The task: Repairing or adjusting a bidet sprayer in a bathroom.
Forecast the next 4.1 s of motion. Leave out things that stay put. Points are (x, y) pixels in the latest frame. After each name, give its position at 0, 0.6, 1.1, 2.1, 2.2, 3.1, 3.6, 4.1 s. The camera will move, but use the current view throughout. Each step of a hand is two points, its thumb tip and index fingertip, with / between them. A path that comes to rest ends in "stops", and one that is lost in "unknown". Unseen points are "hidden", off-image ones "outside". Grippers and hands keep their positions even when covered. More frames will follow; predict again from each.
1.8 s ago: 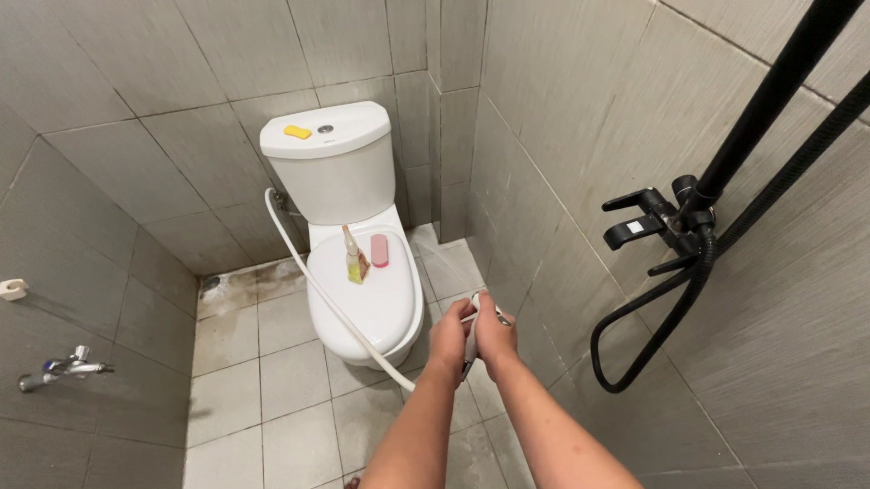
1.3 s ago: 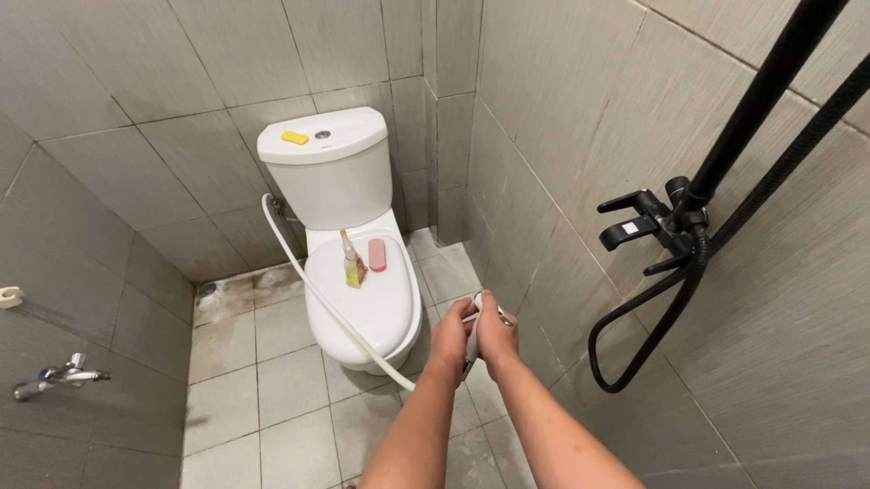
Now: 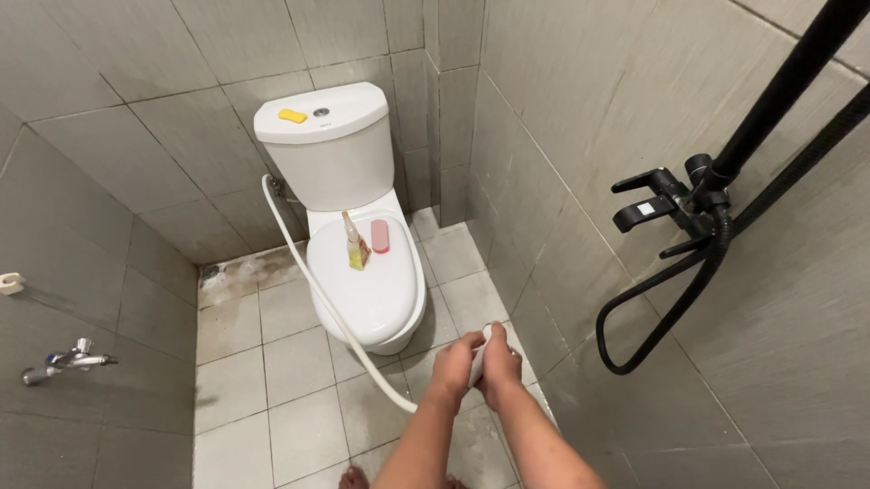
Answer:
white handheld bidet sprayer with hose: (478, 357) (453, 411) (416, 449) (396, 463) (396, 462) (413, 464) (430, 477) (439, 483)
left hand: (473, 336)/(483, 341) (450, 392)/(452, 399) (408, 415)/(420, 419) (382, 418)/(400, 426) (377, 416)/(397, 424) (376, 415)/(382, 418) (403, 427)/(409, 428) (410, 426)/(418, 428)
right hand: (498, 323)/(485, 339) (477, 382)/(461, 397) (448, 415)/(427, 422) (432, 427)/(411, 435) (432, 425)/(413, 434) (450, 433)/(430, 445) (479, 455)/(452, 461) (488, 467)/(461, 463)

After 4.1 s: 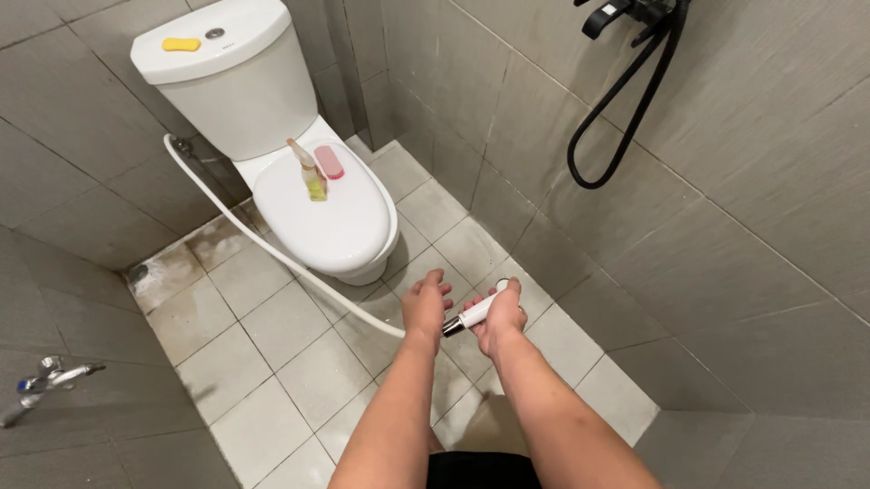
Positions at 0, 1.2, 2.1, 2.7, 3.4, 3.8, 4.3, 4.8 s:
white handheld bidet sprayer with hose: (477, 311) (498, 308) (443, 285) (441, 291) (429, 277) (422, 270) (415, 266) (414, 263)
left hand: (439, 272)/(443, 278) (476, 271)/(474, 275) (404, 243)/(413, 259) (398, 243)/(409, 259) (377, 226)/(393, 241) (366, 226)/(384, 240) (358, 223)/(376, 238) (353, 218)/(372, 232)
right hand: (514, 278)/(489, 290) (539, 276)/(516, 296) (473, 248)/(453, 264) (475, 254)/(454, 270) (459, 239)/(440, 251) (449, 230)/(429, 243) (441, 226)/(420, 239) (439, 222)/(419, 235)

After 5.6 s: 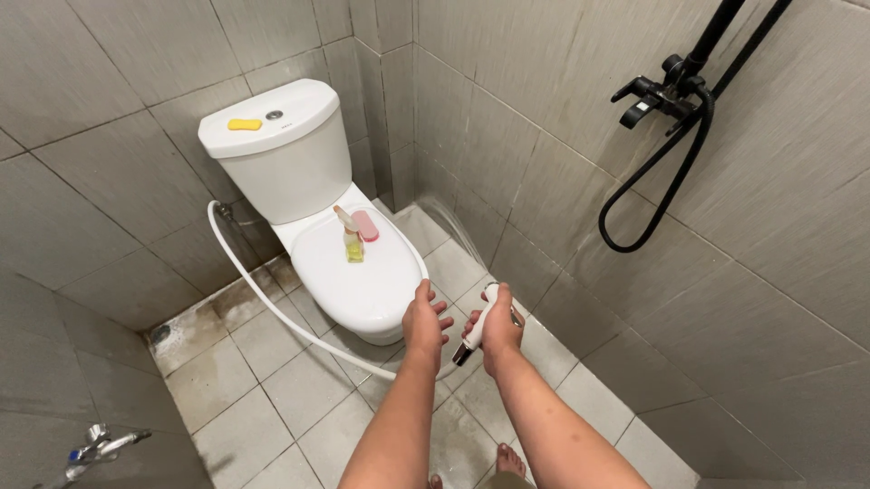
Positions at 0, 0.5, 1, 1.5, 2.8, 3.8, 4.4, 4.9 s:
white handheld bidet sprayer with hose: (478, 326) (477, 325) (476, 323) (476, 318) (477, 325) (491, 329) (525, 338) (521, 354)
left hand: (424, 281)/(434, 294) (426, 280)/(435, 293) (423, 279)/(435, 290) (423, 275)/(434, 286) (428, 278)/(445, 286) (454, 288)/(459, 299) (488, 313)/(490, 318) (486, 327)/(491, 335)
right hand: (504, 286)/(481, 297) (502, 284)/(479, 297) (498, 281)/(474, 295) (496, 277)/(473, 291) (499, 283)/(475, 297) (513, 286)/(488, 302) (552, 300)/(522, 312) (548, 314)/(521, 331)

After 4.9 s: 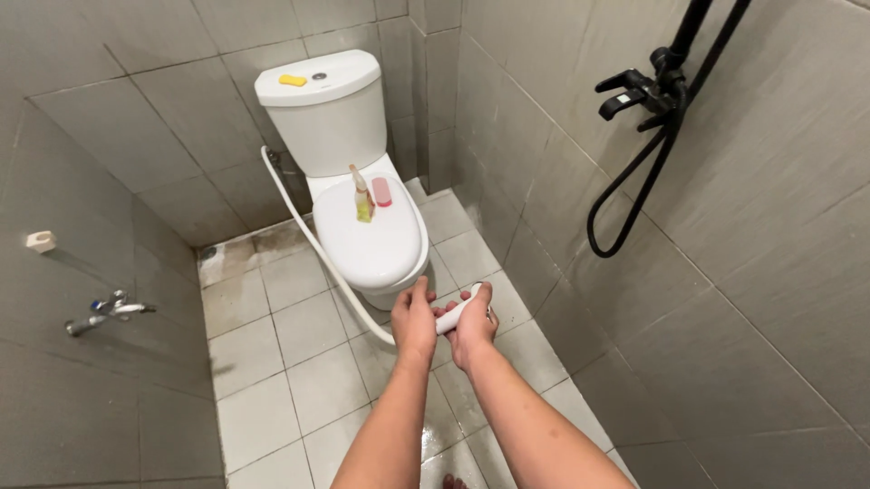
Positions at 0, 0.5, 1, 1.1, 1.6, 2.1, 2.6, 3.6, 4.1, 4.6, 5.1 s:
white handheld bidet sprayer with hose: (454, 315) (440, 321) (419, 322) (412, 323) (407, 331) (411, 324) (417, 317) (451, 261) (452, 258) (446, 253) (443, 254)
left hand: (421, 279)/(429, 291) (406, 282)/(415, 294) (395, 283)/(398, 297) (390, 283)/(392, 296) (392, 280)/(392, 292) (400, 278)/(399, 290) (401, 273)/(401, 286) (429, 236)/(433, 253) (429, 234)/(434, 249) (419, 227)/(431, 246) (415, 225)/(428, 243)
right hand: (488, 284)/(462, 295) (470, 291)/(455, 307) (449, 290)/(436, 310) (444, 292)/(429, 310) (451, 304)/(432, 317) (449, 299)/(431, 306) (452, 285)/(436, 296) (474, 229)/(457, 241) (474, 225)/(458, 238) (467, 219)/(452, 233) (465, 218)/(451, 231)

